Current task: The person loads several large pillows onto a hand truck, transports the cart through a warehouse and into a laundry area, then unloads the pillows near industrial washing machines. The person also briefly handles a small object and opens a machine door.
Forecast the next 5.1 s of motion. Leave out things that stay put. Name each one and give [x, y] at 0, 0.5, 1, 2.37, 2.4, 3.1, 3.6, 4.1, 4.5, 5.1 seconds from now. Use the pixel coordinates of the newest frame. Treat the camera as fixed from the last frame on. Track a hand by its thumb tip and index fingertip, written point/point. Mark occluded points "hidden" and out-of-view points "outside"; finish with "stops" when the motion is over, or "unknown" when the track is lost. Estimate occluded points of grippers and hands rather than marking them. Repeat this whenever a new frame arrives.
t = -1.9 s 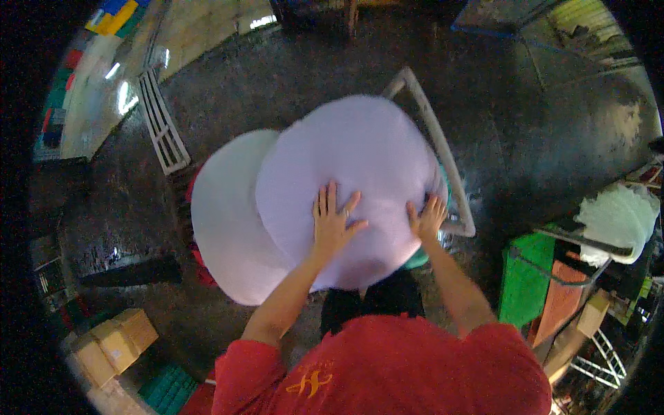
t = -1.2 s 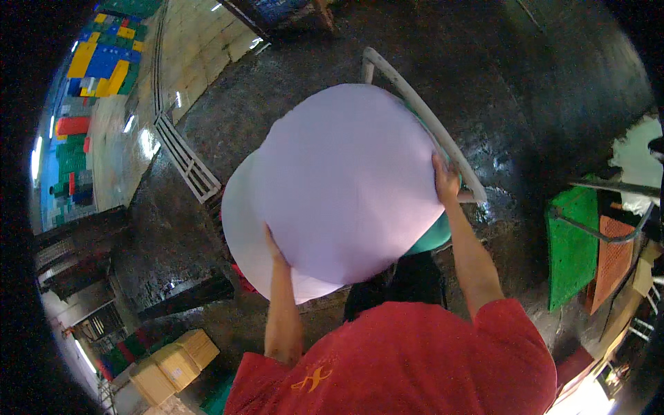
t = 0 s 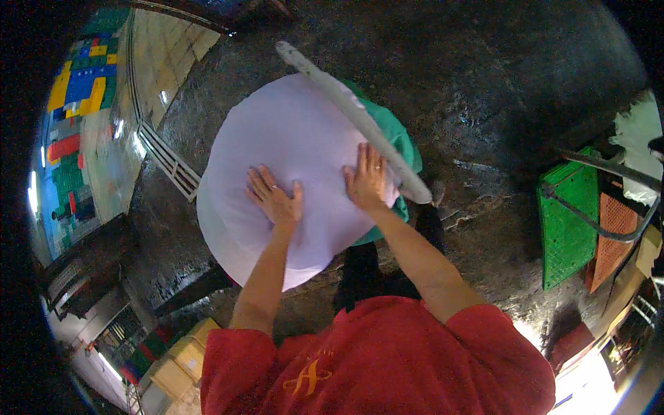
large lavender fabric bundle: [296, 171] [279, 167] [279, 167] [279, 167] [279, 167] [279, 167] hidden hidden hidden hidden
left hand: [295, 181]/[260, 167] [380, 113]/[378, 106] unknown
right hand: [346, 169]/[364, 145] [503, 177]/[499, 177] [579, 123]/[576, 128] unknown

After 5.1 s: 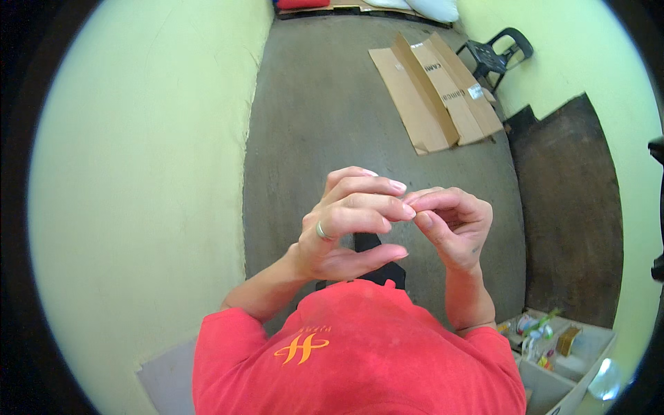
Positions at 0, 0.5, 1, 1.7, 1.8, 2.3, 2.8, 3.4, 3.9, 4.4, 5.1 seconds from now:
left hand: [398, 243]/[385, 231] outside outside outside outside outside outside outside outside outside outside
right hand: [417, 215]/[413, 206] outside outside outside outside outside outside outside outside outside outside

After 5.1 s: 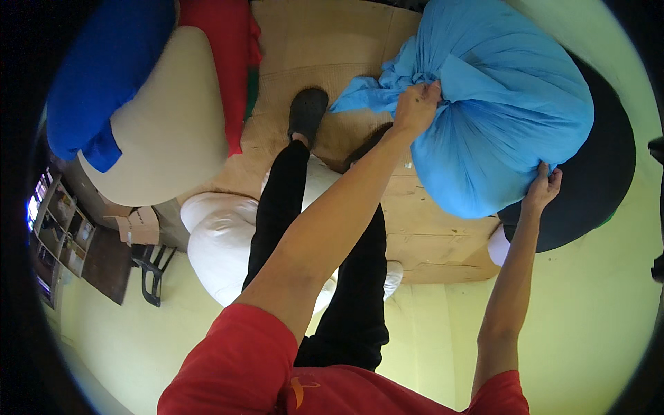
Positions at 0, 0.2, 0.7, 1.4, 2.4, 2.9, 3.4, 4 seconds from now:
light blue fabric bundle: [498, 109] [499, 106] [498, 110] [484, 105] [446, 91] [397, 71] [277, 51] [268, 57]
left hand: [444, 94]/[434, 95] [477, 113]/[465, 103] [487, 130]/[454, 127] [502, 161]/[446, 126] [448, 135]/[416, 96] [371, 67]/[355, 63] [164, 81]/[152, 75] [565, 205]/[559, 163]
right hand: [543, 160]/[545, 165] [548, 162]/[549, 172] [531, 174]/[542, 176] [524, 172]/[521, 165] [446, 124]/[467, 120] [418, 143]/[434, 155] [227, 185]/[223, 180] [541, 263]/[530, 259]

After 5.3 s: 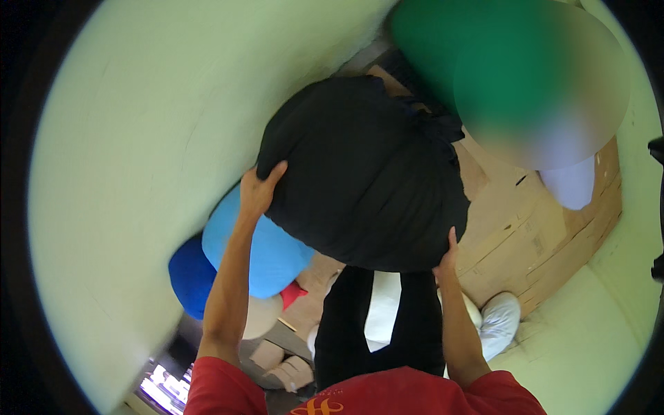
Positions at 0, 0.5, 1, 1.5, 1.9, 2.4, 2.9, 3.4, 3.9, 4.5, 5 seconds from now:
black knotted fabric bundle: [363, 174] [281, 252] [277, 218] [301, 216] stops
green fabric bundle: [482, 62] [482, 62] [482, 62] [482, 62] [482, 54] [484, 53] [357, 212] [225, 262] stops
black round fabric bundle: hidden [175, 227] [175, 227] [175, 227] [175, 227] [175, 227] [175, 227] [175, 227] [175, 227] [462, 55] [469, 111]
left hand: [285, 165]/[275, 168] [245, 320]/[246, 321] [291, 250]/[261, 254] [402, 90]/[382, 105] [422, 57]/[409, 74] [436, 80]/[425, 94] [261, 343]/[266, 334] [287, 257]/[262, 240] [419, 79]/[403, 95] [414, 50]/[401, 69] [411, 148]/[410, 164]
right hand: [452, 228]/[437, 226] [189, 243]/[207, 213] [355, 232]/[358, 226] [558, 102]/[564, 104] [537, 5]/outside [555, 28]/[556, 30] [448, 131]/[451, 116] [412, 236]/[412, 221] [534, 66]/[537, 75] [528, 43]/[529, 49] [550, 95]/[544, 98]

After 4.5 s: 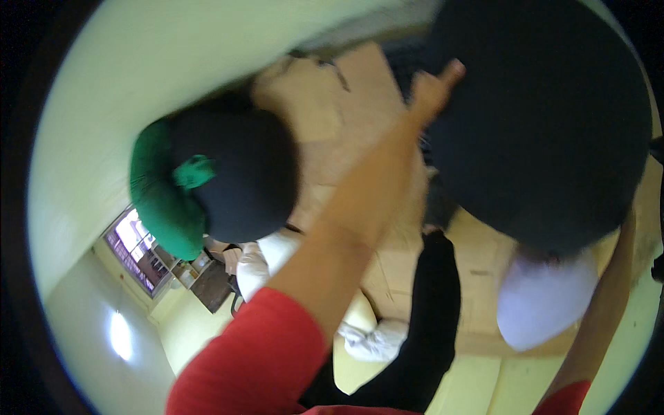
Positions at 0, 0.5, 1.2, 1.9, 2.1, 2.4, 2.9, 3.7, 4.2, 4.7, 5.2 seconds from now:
black round fabric bundle: [539, 119] [456, 220] [122, 272] [145, 205] [147, 221] stops
small lavender fabric bundle: [545, 299] [545, 299] [545, 299] [545, 299] [545, 299] [545, 299] [550, 276] [350, 291] [240, 197] [279, 178] [279, 178]
left hand: [461, 67]/[428, 77] [329, 216]/[338, 215] [109, 297]/[119, 285] [133, 242]/[128, 243] [179, 259]/[168, 247] [389, 364]/[396, 353] [370, 363]/[366, 358] [220, 341]/[215, 336] [206, 369]/[203, 363] [191, 405]/[189, 396] [192, 391]/[190, 385]
right hand: [628, 193]/[623, 194] [558, 315]/[556, 296] [76, 318]/[71, 292] [418, 369]/[424, 375] [432, 365]/[447, 366] [531, 259]/[558, 234] [535, 288]/[550, 273] outside [155, 317]/[149, 301] [186, 391]/[187, 388] [188, 393]/[188, 393]

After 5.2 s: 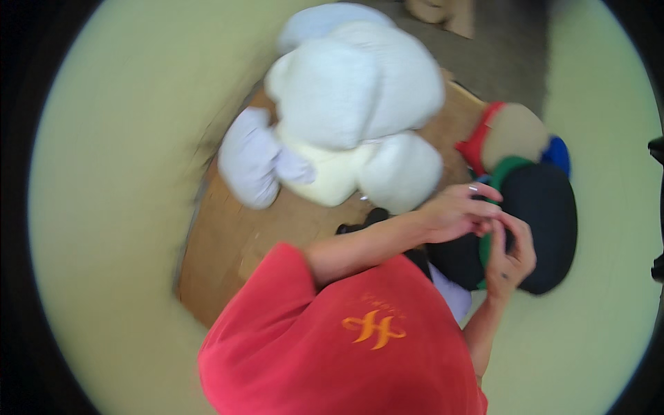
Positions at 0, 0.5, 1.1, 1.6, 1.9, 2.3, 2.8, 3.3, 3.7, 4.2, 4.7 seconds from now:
small white fabric bundle: [399, 171] [399, 171] [399, 171] [402, 170] [418, 154] [460, 45] [358, 27] [352, 43] [350, 34] [350, 34] hidden
left hand: [491, 209]/[496, 199] [511, 142]/[504, 140] [482, 146]/[480, 149] [402, 169]/[392, 163] [430, 169]/[421, 167] [449, 40]/[432, 30] [334, 19]/[301, 21] [379, 59]/[365, 61] [488, 15]/[489, 14] outside outside
right hand: [497, 226]/[501, 218] [516, 153]/[518, 147] [494, 151]/[493, 148] [488, 227]/[490, 230] [493, 214]/[493, 218] [519, 165]/[519, 170] [526, 121]/[527, 127] [541, 99]/[541, 104] [521, 28]/[523, 32] outside outside

